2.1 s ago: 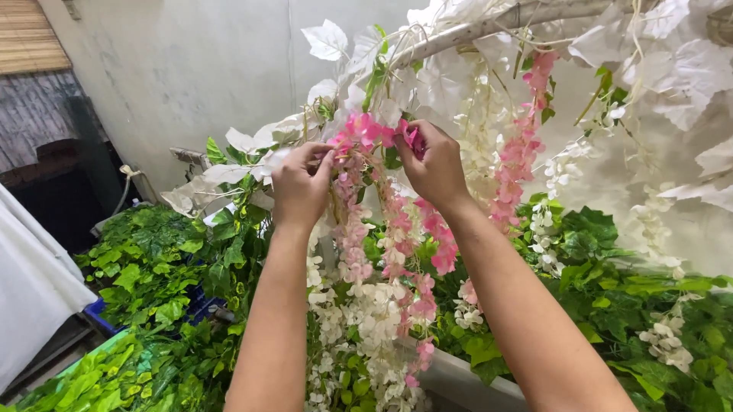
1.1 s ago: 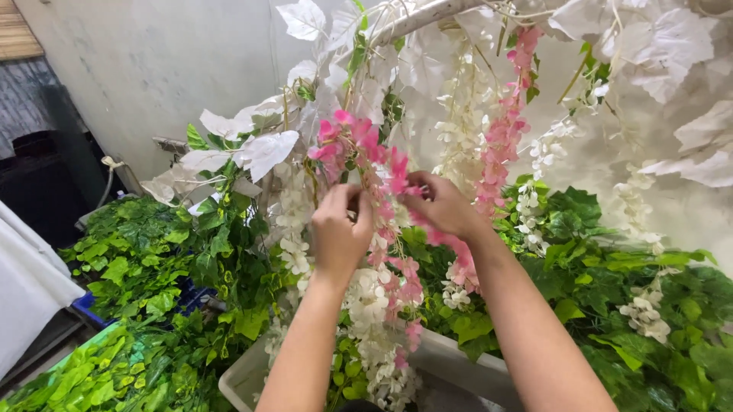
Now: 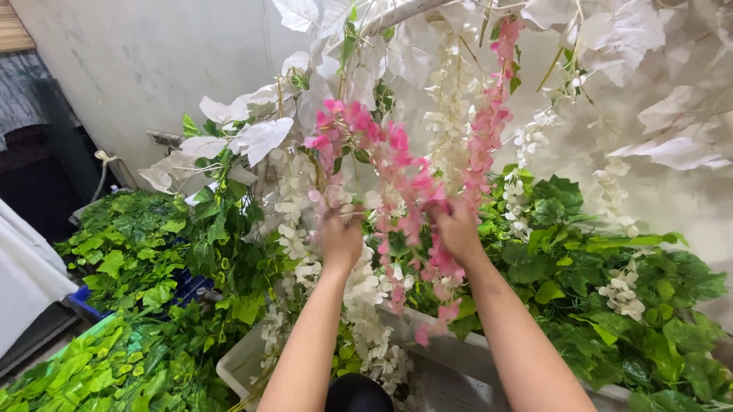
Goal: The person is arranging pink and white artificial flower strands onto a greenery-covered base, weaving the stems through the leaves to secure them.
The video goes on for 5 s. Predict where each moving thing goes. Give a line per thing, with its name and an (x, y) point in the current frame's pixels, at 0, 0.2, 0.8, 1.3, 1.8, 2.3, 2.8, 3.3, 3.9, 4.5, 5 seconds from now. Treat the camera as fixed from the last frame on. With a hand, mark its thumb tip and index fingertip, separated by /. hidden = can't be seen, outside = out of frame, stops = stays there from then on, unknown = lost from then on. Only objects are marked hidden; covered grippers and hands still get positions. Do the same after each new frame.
bright pink wisteria spray: (407, 183) (409, 183) (389, 192) (387, 196) (394, 186) (387, 193) (399, 181) (392, 189) (388, 193) (390, 193) (395, 194)
left hand: (362, 214)/(364, 207) (366, 216)/(360, 196) (367, 228)/(366, 225) (357, 222)/(340, 208) (372, 238)/(363, 217) (377, 228)/(376, 224) (345, 220)/(347, 217) (379, 226)/(360, 210) (386, 227)/(375, 220) (386, 224)/(383, 220) (374, 222)/(371, 220)
right hand: (426, 206)/(427, 218) (423, 211)/(416, 217) (396, 234)/(400, 236) (406, 222)/(407, 239) (418, 217)/(414, 229) (384, 233)/(397, 238) (412, 214)/(420, 229) (408, 220)/(403, 229) (387, 237)/(403, 249) (390, 230)/(394, 239) (403, 219)/(411, 233)

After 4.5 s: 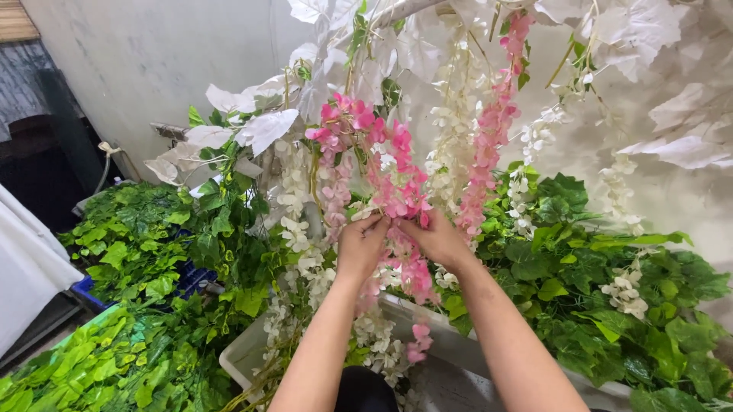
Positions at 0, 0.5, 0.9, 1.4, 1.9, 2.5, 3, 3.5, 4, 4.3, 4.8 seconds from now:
bright pink wisteria spray: (395, 189) (400, 190) (386, 190) (384, 190) (417, 251) stops
left hand: (391, 219)/(388, 216) (379, 217)/(376, 216) (374, 227)/(366, 216) (377, 225)/(378, 217) (423, 229)/(423, 218) (563, 255)/(563, 246) outside outside outside outside outside
right hand: (395, 225)/(399, 234) (409, 214)/(416, 228) (406, 222)/(423, 206) (418, 231)/(412, 219) (445, 231)/(436, 224) (568, 259)/(560, 250) outside outside outside outside outside

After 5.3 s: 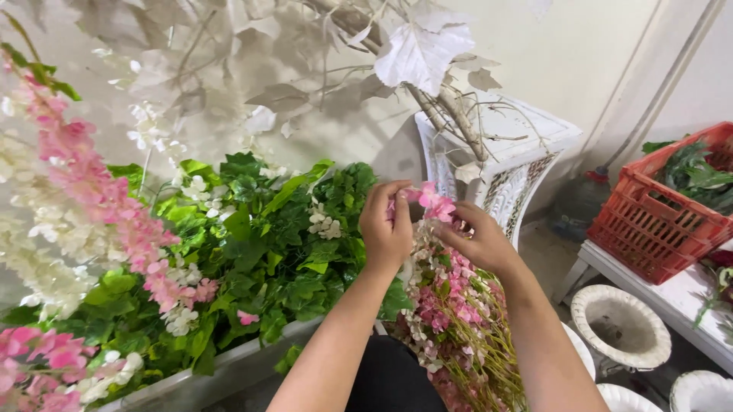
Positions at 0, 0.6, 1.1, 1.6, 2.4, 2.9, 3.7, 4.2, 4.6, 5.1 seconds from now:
small pink flower strand: (431, 204) (398, 209) (418, 210) (426, 198) (414, 252) stops
long-stemmed pink and white wisteria: hidden hidden hidden hidden (460, 249) (456, 249) (463, 247) (481, 251) (440, 256) (362, 287)
left hand: (401, 192)/(411, 185) (355, 199)/(367, 190) (386, 198)/(395, 191) (397, 186)/(403, 179) (499, 272)/(509, 267) (503, 280)/(505, 281) (493, 267)/(499, 261) (498, 256)/(506, 248) (436, 220)/(443, 217) (342, 203)/(366, 201)
right hand: (436, 231)/(445, 222) (464, 271)/(481, 244) (482, 299)/(489, 289) (500, 318)/(520, 314) (501, 296)/(504, 297) (498, 290)/(498, 293) (506, 287)/(505, 288) (515, 256)/(504, 252) (448, 274)/(452, 252) (361, 307)/(367, 294)

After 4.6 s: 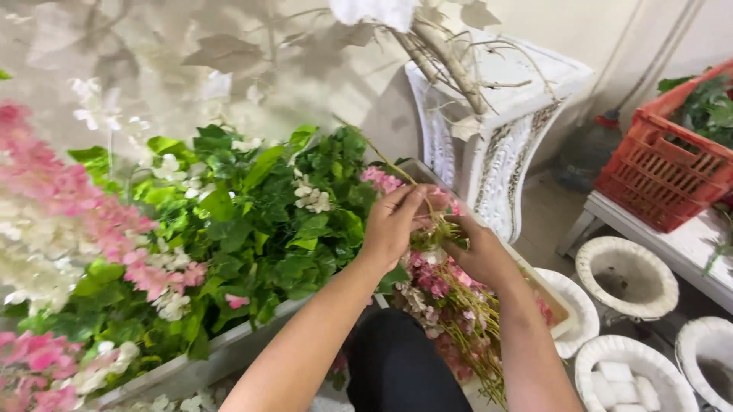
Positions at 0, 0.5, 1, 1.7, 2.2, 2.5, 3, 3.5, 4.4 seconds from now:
long-stemmed pink and white wisteria: (431, 229) (341, 272) (256, 344) (154, 407) (144, 393) (162, 336) (197, 335) (173, 352) (164, 351)
left hand: (422, 189)/(432, 185) (304, 180)/(333, 176) (203, 267)/(235, 256) (78, 327)/(112, 308) (32, 332)/(77, 301) (84, 330)/(162, 290) (257, 358)/(267, 342) (213, 404)/(223, 393) (126, 331)/(141, 320)
right hand: (441, 246)/(445, 221) (345, 290)/(354, 274) (289, 347)/(278, 324) (184, 404)/(190, 393) (132, 404)/(176, 411) (113, 345)/(138, 378) (135, 319)/(167, 350) (120, 324)/(152, 357) (135, 367)/(149, 344)

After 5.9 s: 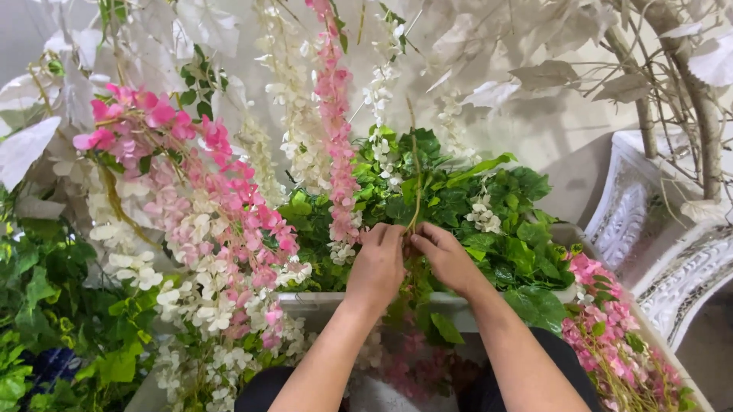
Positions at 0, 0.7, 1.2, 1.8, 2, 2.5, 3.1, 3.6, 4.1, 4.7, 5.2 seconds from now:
long-stemmed pink and white wisteria: (410, 275) (411, 282) (412, 278) (409, 279) (406, 281) (380, 260) (380, 250) (392, 269) (402, 260) (372, 243) (403, 249)
left hand: (394, 244)/(401, 236) (401, 244)/(406, 247) (395, 252)/(401, 247) (422, 254)/(410, 236) (410, 263)/(407, 248) (392, 249)/(395, 242) (392, 243)/(388, 219) (388, 241)/(402, 249) (393, 239)/(411, 239) (377, 231)/(386, 224) (404, 238)/(423, 236)
right hand: (410, 235)/(406, 248) (420, 238)/(415, 244) (420, 235)/(414, 242) (422, 231)/(423, 237) (419, 239)/(420, 250) (420, 245)/(418, 223) (425, 236)/(427, 221) (415, 243)/(409, 256) (430, 231)/(422, 247) (440, 230)/(440, 257) (478, 216)/(479, 241)

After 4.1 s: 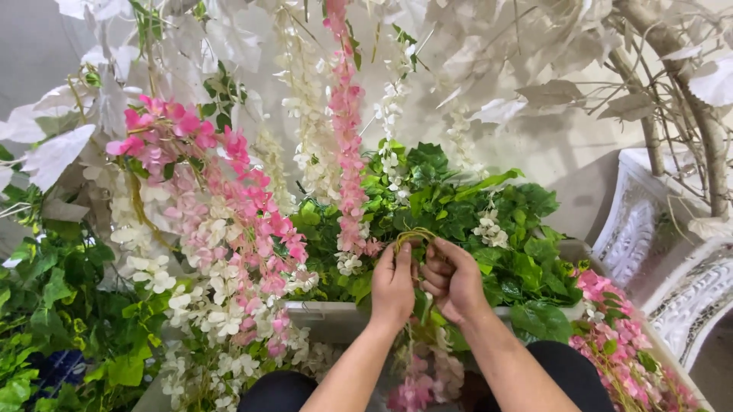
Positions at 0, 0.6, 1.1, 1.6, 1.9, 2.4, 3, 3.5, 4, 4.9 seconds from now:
long-stemmed pink and white wisteria: (410, 269) (381, 251) (411, 258) (405, 270) (408, 266) (417, 273) (402, 262) (397, 259) (388, 268) (397, 270)
left hand: (401, 247)/(419, 248) (386, 239)/(395, 233) (412, 247)/(431, 246) (413, 267)/(418, 261) (414, 263)/(419, 253) (424, 277)/(429, 255) (409, 259)/(409, 241) (402, 250)/(396, 250) (385, 245)/(389, 249) (399, 241)/(398, 261)
right hand: (438, 241)/(430, 257) (448, 240)/(448, 267) (486, 227)/(486, 252) (441, 240)/(439, 267) (439, 236)/(435, 260) (438, 238)/(457, 269) (437, 238)/(431, 251) (441, 234)/(453, 260) (420, 236)/(434, 267) (413, 244)/(419, 283)

